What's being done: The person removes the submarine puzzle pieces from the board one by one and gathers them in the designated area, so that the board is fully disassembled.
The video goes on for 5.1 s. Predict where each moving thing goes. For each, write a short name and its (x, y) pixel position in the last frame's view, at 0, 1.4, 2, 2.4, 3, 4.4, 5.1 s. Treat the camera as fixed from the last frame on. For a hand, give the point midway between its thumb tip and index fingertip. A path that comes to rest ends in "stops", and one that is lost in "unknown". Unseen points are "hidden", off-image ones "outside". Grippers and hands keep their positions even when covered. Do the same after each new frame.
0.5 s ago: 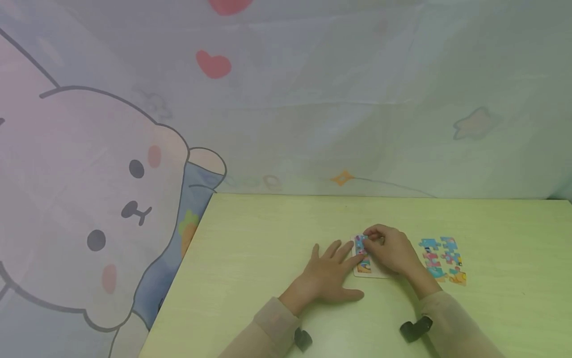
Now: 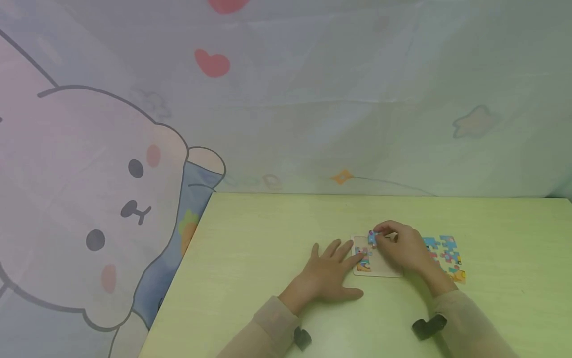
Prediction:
blue corner puzzle piece: (373, 238) (407, 242) stops
right hand: (368, 230) (403, 234) (411, 229) (395, 236) (361, 244) (358, 247) (365, 245)

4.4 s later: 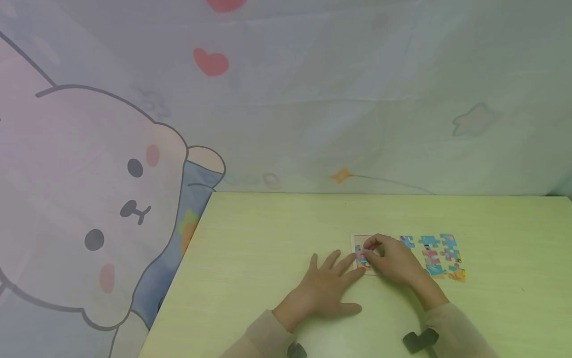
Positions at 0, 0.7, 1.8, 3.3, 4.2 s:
pink and blue edge puzzle piece: (361, 252) (367, 249) (410, 254) stops
right hand: (358, 246) (365, 243) (402, 247) (381, 246) (353, 255)

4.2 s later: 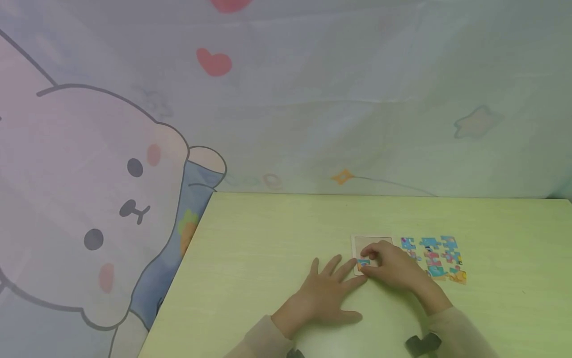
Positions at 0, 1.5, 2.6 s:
orange and blue corner puzzle piece: (364, 265) (389, 264) (415, 275)
right hand: (354, 257) (382, 250) (404, 261)

